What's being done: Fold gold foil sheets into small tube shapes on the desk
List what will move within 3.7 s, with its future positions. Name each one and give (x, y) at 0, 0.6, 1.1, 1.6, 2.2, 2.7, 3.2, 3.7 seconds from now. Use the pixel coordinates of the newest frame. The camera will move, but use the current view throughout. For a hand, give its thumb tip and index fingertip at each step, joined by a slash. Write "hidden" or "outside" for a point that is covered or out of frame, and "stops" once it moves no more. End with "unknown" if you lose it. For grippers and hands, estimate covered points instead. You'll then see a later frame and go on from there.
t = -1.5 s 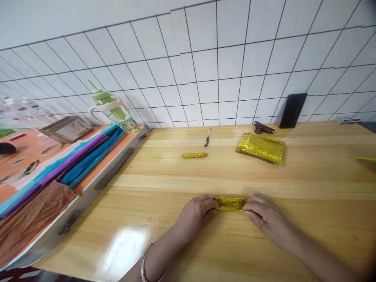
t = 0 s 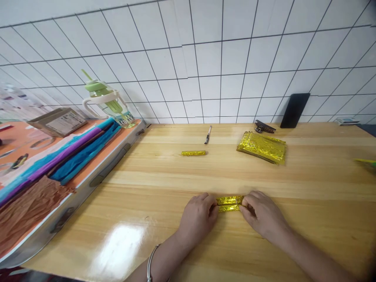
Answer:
left hand: (212, 206)/(214, 209) (213, 207)/(214, 209) (213, 203)/(213, 206) (225, 216)/(233, 210) (227, 226)/(234, 217) (228, 227)/(233, 217) stops
right hand: (244, 205)/(248, 211) (245, 204)/(247, 210) (245, 204)/(249, 209) (245, 205)/(248, 209) (243, 203)/(249, 208) (245, 204)/(250, 209) (245, 205)/(244, 209) (244, 205)/(240, 206)

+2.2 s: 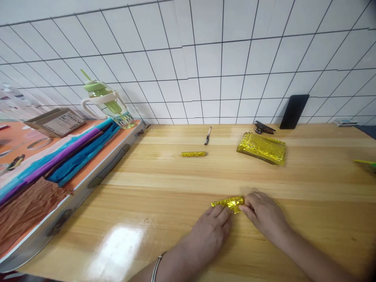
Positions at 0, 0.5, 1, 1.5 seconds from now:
right hand: (243, 204)/(250, 210) (246, 206)/(251, 210) (246, 207)/(245, 210) (244, 207)/(240, 208)

